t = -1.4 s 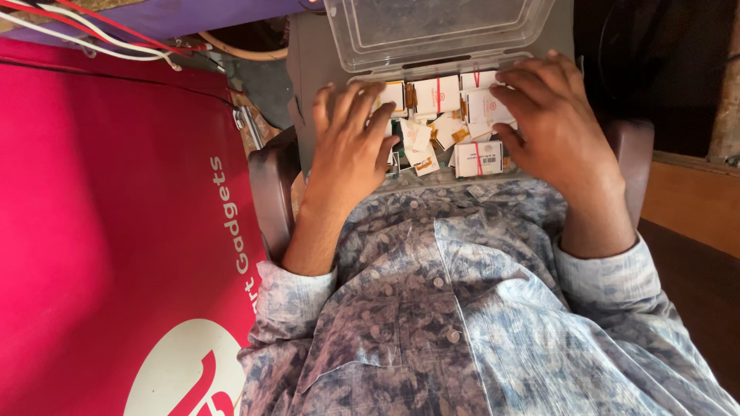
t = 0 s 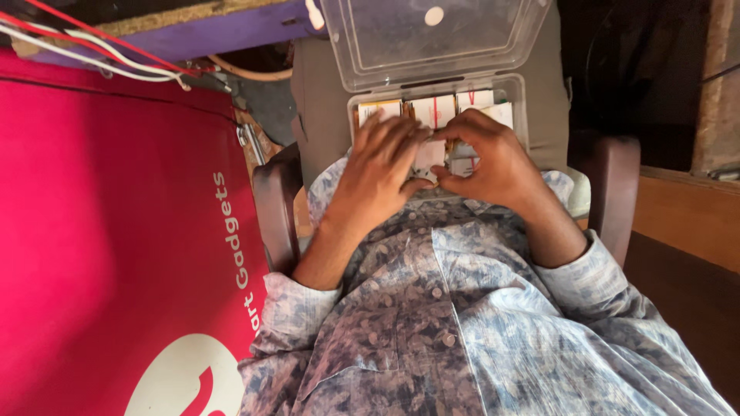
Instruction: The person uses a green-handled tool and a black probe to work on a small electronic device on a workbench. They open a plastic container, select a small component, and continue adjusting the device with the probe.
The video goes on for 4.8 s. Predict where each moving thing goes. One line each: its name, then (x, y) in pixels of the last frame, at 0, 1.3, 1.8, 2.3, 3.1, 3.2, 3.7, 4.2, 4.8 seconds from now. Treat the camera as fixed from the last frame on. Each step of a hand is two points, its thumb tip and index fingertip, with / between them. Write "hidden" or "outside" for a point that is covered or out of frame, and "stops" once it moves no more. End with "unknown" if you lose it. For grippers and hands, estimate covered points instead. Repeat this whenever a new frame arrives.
bunch of small white LCD screens: (430, 155) (487, 104) (536, 94) (512, 94) (491, 114) (491, 118) (500, 107) (490, 97) (487, 111)
small LCD screen with dark-edged back: hidden hidden outside (467, 121) (472, 116) (471, 117) (481, 101) (480, 96) (470, 116)
right hand: (438, 171)/(438, 137) (491, 115)/(487, 95) (541, 105)/(555, 78) (528, 103)/(529, 84) (502, 121)/(509, 108) (506, 123)/(515, 111) (492, 124)/(523, 111) (485, 139)/(503, 90) (488, 150)/(497, 103)

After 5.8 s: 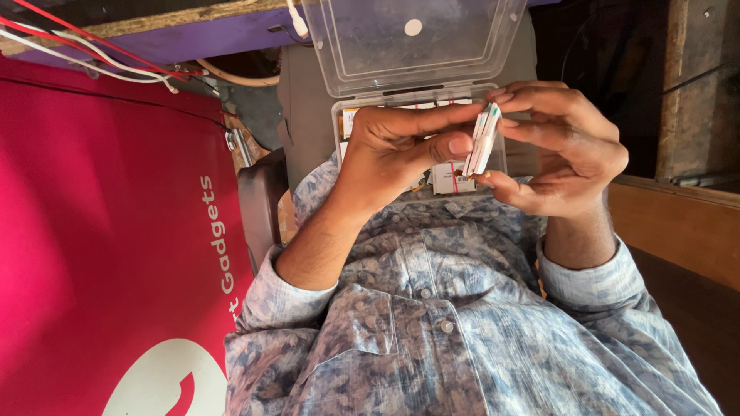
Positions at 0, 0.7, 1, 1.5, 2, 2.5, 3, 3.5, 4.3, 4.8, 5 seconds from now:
bunch of small white LCD screens: (486, 139) (488, 135) (489, 143) (487, 172) (483, 166) (482, 138) (504, 130) (502, 130) (482, 130) (472, 128) (473, 129)
small LCD screen with dark-edged back: (475, 140) (476, 136) (477, 142) (462, 143) (447, 143) (433, 144) (444, 117) (419, 146) (414, 138) (416, 134) (419, 134)
left hand: (463, 145)/(473, 107) (463, 141)/(475, 101) (464, 149)/(475, 111) (465, 174)/(480, 139) (455, 166)/(471, 131) (462, 150)/(465, 99) (430, 107)/(453, 78) (477, 147)/(469, 118) (482, 148)/(473, 87) (473, 143)/(474, 97) (473, 140)/(473, 98)
right hand: (476, 176)/(503, 121) (478, 177)/(501, 127) (480, 182)/(501, 134) (478, 200)/(498, 166) (477, 204)/(496, 158) (475, 172)/(486, 103) (524, 136)/(515, 102) (518, 139)/(509, 102) (484, 153)/(492, 100) (485, 151)/(488, 107) (483, 149)/(486, 114)

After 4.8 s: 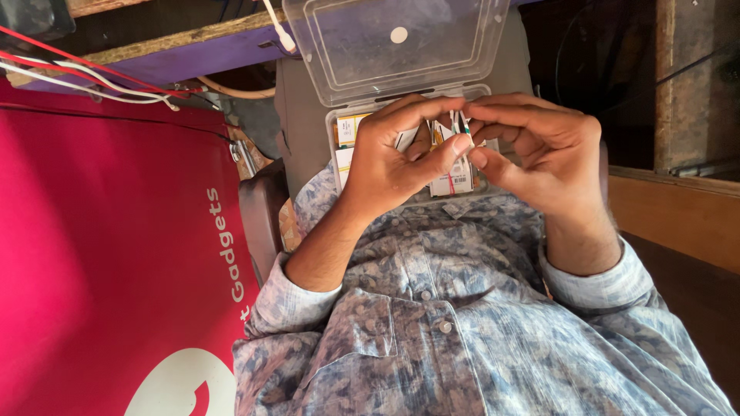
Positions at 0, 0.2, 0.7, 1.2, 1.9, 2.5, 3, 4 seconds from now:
bunch of small white LCD screens: (461, 131) (463, 131) (454, 128) (453, 132) (465, 124) (461, 128) (474, 126) (506, 129)
small LCD screen with dark-edged back: (407, 139) (410, 139) (403, 126) (413, 132) (426, 141) (422, 140) (415, 142) (432, 146)
left hand: (464, 145)/(462, 99) (464, 142)/(461, 100) (439, 122)/(452, 89) (428, 120)/(454, 88) (463, 137)/(466, 90) (462, 135)/(467, 94) (438, 128)/(458, 91) (441, 127)/(467, 115)
right hand: (475, 152)/(475, 108) (474, 151)/(475, 115) (472, 153)/(475, 109) (486, 135)/(493, 119) (491, 121)/(491, 107) (492, 130)/(475, 120) (497, 135)/(485, 114) (475, 133)/(491, 112)

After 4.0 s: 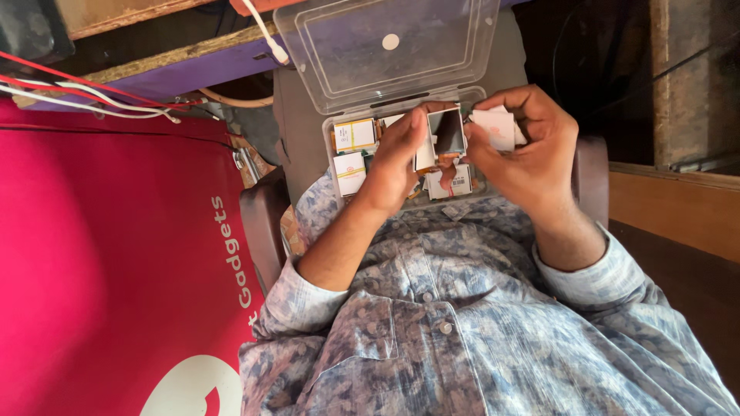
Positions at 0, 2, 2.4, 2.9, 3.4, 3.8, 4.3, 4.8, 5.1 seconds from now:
small LCD screen with dark-edged back: (423, 148) (397, 156) (404, 154) (396, 148) (395, 145) (433, 152) (453, 157) (453, 167) (429, 167)
small LCD screen with red-stamped white back: (446, 131) (421, 116) (428, 120) (421, 139) (407, 142) (439, 150) (458, 157) (457, 166) (435, 167)
left hand: (431, 129)/(457, 116) (361, 107)/(435, 101) (366, 111)/(432, 101) (347, 109)/(424, 87) (338, 112)/(407, 67) (355, 122)/(404, 73) (444, 167)/(450, 130) (448, 178)/(449, 131) (420, 187)/(439, 135)
right hand: (466, 133)/(481, 112) (468, 85)/(466, 13) (428, 158)/(422, 101) (426, 164)/(419, 120) (407, 179)/(406, 119) (433, 178)/(445, 105) (455, 189)/(453, 116) (453, 195)/(454, 141) (504, 209)/(484, 107)

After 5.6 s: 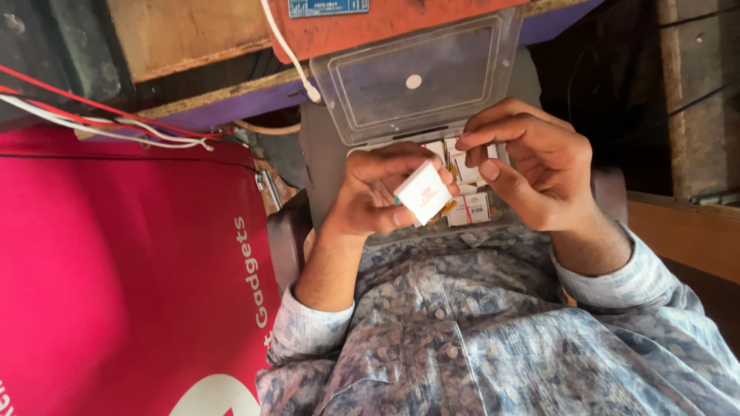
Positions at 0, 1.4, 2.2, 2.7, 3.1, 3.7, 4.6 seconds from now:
clear plastic container with hinged lid: (428, 171) (428, 171) (428, 171) (428, 171) (439, 185) (420, 176) (470, 153)
bunch of small white LCD screens: hidden hidden outside (438, 190) hidden hidden hidden
wooden drawer with purple front: (295, 88) (295, 88) (295, 88) (295, 88) (295, 88) (295, 88) (335, 91)
left hand: (410, 216)/(431, 162) (363, 28)/outside (376, 54)/(362, 12) (374, 102)/(323, 76) (314, 182)/(329, 160) (365, 229)/(341, 199) (266, 122)/(309, 110)

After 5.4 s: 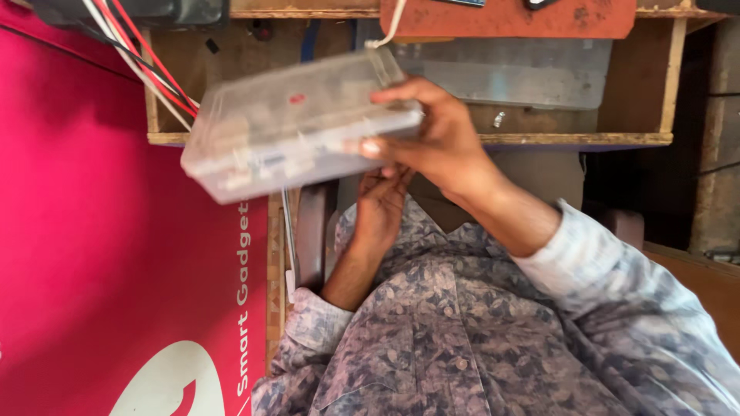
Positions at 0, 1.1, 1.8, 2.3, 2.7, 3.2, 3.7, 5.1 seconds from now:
clear plastic container with hinged lid: (303, 121) (257, 67) hidden hidden hidden hidden hidden hidden
opened black keypad phone: (543, 2) (543, 2) (543, 2) (543, 2) (543, 2) (543, 2) (543, 2) outside
left hand: (390, 172)/(389, 155) (371, 161)/(380, 154) (367, 76)/(379, 77) outside outside outside outside outside
right hand: (373, 147)/(378, 104) (299, 115)/(316, 77) (632, 84)/(641, 83) outside outside outside outside outside

